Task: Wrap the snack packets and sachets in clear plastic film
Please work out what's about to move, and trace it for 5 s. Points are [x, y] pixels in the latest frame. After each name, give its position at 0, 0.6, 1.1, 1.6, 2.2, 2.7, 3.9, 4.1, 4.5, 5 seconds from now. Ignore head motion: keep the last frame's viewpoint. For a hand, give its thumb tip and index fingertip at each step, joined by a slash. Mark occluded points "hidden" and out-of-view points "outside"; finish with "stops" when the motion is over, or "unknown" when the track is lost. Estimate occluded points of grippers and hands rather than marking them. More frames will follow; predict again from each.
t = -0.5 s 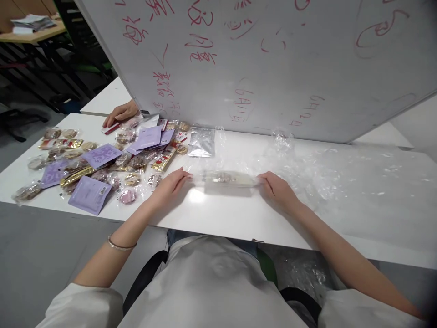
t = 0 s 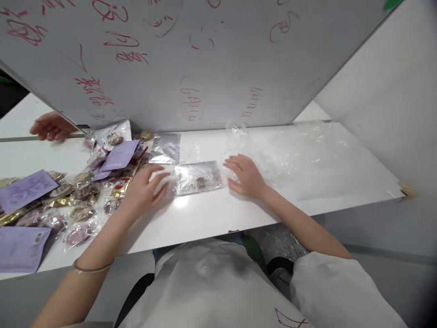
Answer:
silver packet bundle with round snack: [198, 178] [199, 182] [190, 182] [178, 192] [213, 195] [361, 142] hidden hidden hidden hidden
clear plastic film sheet: [194, 178] [195, 182] [184, 183] [178, 192] [213, 195] [361, 142] hidden hidden hidden hidden
clear plastic film sheet: [251, 153] [251, 153] [251, 153] [251, 153] [251, 153] [251, 153] [222, 155] [211, 157] [217, 168] [172, 183]
left hand: [169, 186]/[171, 174] [169, 181]/[170, 175] [188, 197]/[177, 181] [174, 185]/[177, 177] [205, 187]/[205, 179] [200, 180]/[202, 171] [194, 176]/[190, 171] [196, 175]/[193, 172] [166, 178]/[164, 173] [105, 138]/[120, 118]
right hand: [227, 179]/[220, 166] [224, 172]/[226, 166] [206, 192]/[196, 173] [202, 189]/[182, 175] [224, 196]/[209, 185] [367, 149]/[367, 148] [224, 139]/[235, 150] [227, 140]/[230, 154] [256, 127]/[256, 123] [210, 182]/[195, 161]

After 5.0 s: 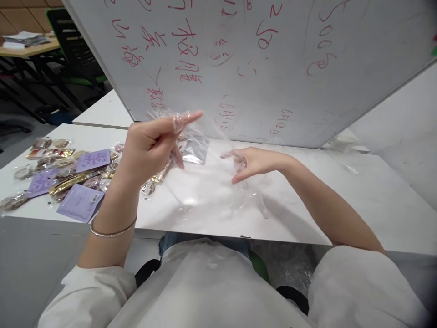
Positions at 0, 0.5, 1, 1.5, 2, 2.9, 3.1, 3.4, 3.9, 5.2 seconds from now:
clear plastic film sheet: [215, 169] [228, 123] [222, 154] [227, 183] [233, 191] [216, 197] stops
purple sachet: [161, 147] [161, 147] [161, 147] [161, 147] [161, 147] [161, 147] [166, 149] [160, 130] [223, 199] [226, 208]
silver foil pouch: [162, 131] [162, 131] [162, 131] [162, 131] [162, 131] [162, 131] [162, 131] [162, 131] [162, 131] [227, 194]
left hand: [181, 129]/[193, 118] [174, 136]/[178, 131] [183, 168]/[207, 166] [187, 171]/[192, 175] [196, 178]/[201, 177] [205, 192]/[208, 181] [171, 161]/[169, 147] [163, 151]/[166, 145] [174, 147]/[170, 144] [201, 243]/[209, 211]
right hand: [236, 180]/[225, 161] [261, 133]/[270, 123] [237, 169]/[239, 172] [237, 176]/[236, 180] [263, 182]/[257, 180] unknown

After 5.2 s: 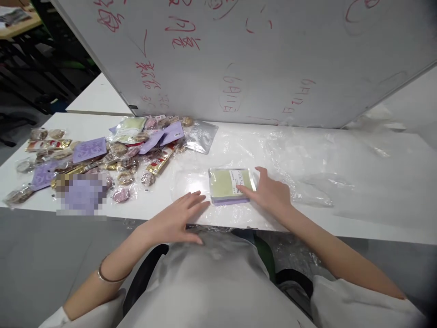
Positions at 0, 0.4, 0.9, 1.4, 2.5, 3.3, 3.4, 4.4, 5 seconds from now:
clear plastic film sheet: [229, 190] [228, 190] [225, 180] [226, 176] [222, 179] [225, 174] [222, 175] [226, 164] [244, 177]
purple sachet: [231, 199] [231, 199] [221, 203] [221, 199] [223, 187] hidden hidden hidden hidden
silver foil pouch: [231, 184] [232, 184] [225, 189] [224, 184] [244, 190] [232, 174] [227, 176] [226, 166] [243, 178]
green sachet with white label: [230, 182] [231, 182] [224, 188] [223, 183] hidden [231, 172] [227, 174] [226, 164] [243, 175]
left hand: [204, 235]/[212, 203] [195, 210]/[204, 208] [192, 177]/[187, 187] [193, 207]/[205, 195] [187, 179]/[184, 173] [186, 173]/[191, 173] [191, 171]/[194, 170] [209, 183]/[209, 163] [229, 173]/[234, 172]
right hand: [240, 186]/[254, 171] [266, 221]/[254, 211] [252, 197]/[255, 186] [256, 220]/[241, 204] [263, 182]/[262, 183] [263, 176]/[259, 177] [261, 175]/[259, 168] [247, 171]/[229, 157] [245, 177]/[236, 167]

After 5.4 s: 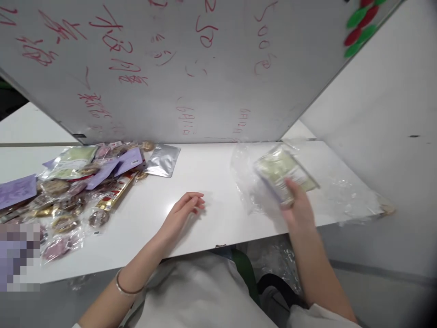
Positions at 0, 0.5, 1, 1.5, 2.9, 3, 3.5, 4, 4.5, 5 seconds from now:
clear plastic film sheet: [285, 173] [313, 131] [295, 139] stops
silver foil pouch: [285, 173] [313, 130] hidden hidden hidden hidden hidden hidden hidden hidden
green sachet with white label: [285, 171] [313, 128] hidden hidden hidden hidden hidden hidden hidden hidden
clear plastic film sheet: [256, 178] [256, 178] [245, 181] [211, 219] [164, 225] [164, 225] [164, 225] [164, 225] [189, 210] [190, 199]
purple sachet with barcode: [8, 258] [8, 258] [8, 258] [8, 258] outside [15, 238] [16, 199] [193, 219] [190, 213] [192, 209]
red and gold stick sachet: [115, 198] [115, 198] [115, 198] [115, 198] [107, 204] [106, 205] [109, 155] [194, 210] [201, 212] [199, 205]
left hand: [198, 196]/[204, 197] [199, 196]/[202, 197] [196, 195]/[197, 194] [185, 190]/[184, 195] [51, 234]/[3, 242] [62, 227]/[25, 227] [49, 217]/[20, 194] [175, 221]/[195, 217] [175, 257]/[186, 239] [168, 207]/[165, 214]
right hand: [284, 179]/[285, 171] [314, 123]/[316, 123] [231, 161]/[242, 151] [195, 188]/[195, 175] [124, 202]/[88, 195] [121, 200]/[93, 198] [114, 158]/[106, 157] [199, 213]/[187, 207] [221, 255]/[207, 241] [217, 195]/[223, 199]

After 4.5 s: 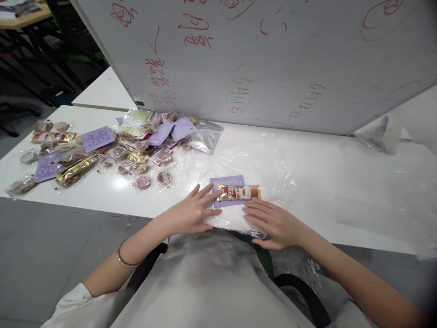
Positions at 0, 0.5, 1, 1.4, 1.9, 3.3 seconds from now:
clear plastic film sheet: [239, 185] [241, 175] [237, 172] [235, 181] [233, 178] [222, 177]
purple sachet with barcode: [227, 190] [229, 187] [230, 186] [232, 189] [228, 186] [224, 176]
red and gold stick sachet: [238, 192] [237, 186] [234, 183] [257, 186] [251, 184] [248, 180]
left hand: [209, 225]/[221, 213] [209, 180]/[204, 185] [208, 197]/[222, 184] [202, 177]/[201, 182] [204, 199]/[212, 186] [246, 200]/[250, 178]
right hand: [254, 237]/[241, 221] [258, 180]/[262, 186] [256, 201]/[245, 183] [262, 180]/[261, 185] [266, 192]/[265, 173] [253, 170]/[254, 167]

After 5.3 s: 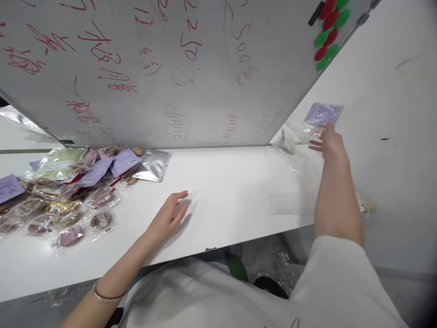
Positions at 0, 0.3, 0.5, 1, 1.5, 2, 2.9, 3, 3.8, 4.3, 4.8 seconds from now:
clear plastic film sheet: [307, 191] [317, 191] [316, 193] [222, 205] [198, 206] [194, 192] [188, 202] stops
long gold stick sachets: outside outside outside outside outside outside outside outside [41, 223] [51, 220] [51, 220]
left hand: [186, 206]/[188, 194] [188, 208]/[190, 196] [188, 211]/[192, 200] [181, 204]/[180, 194] [180, 196]/[175, 186] [149, 164]/[155, 161] [124, 194]/[124, 184] [77, 202]/[64, 192] [10, 215]/outside outside outside

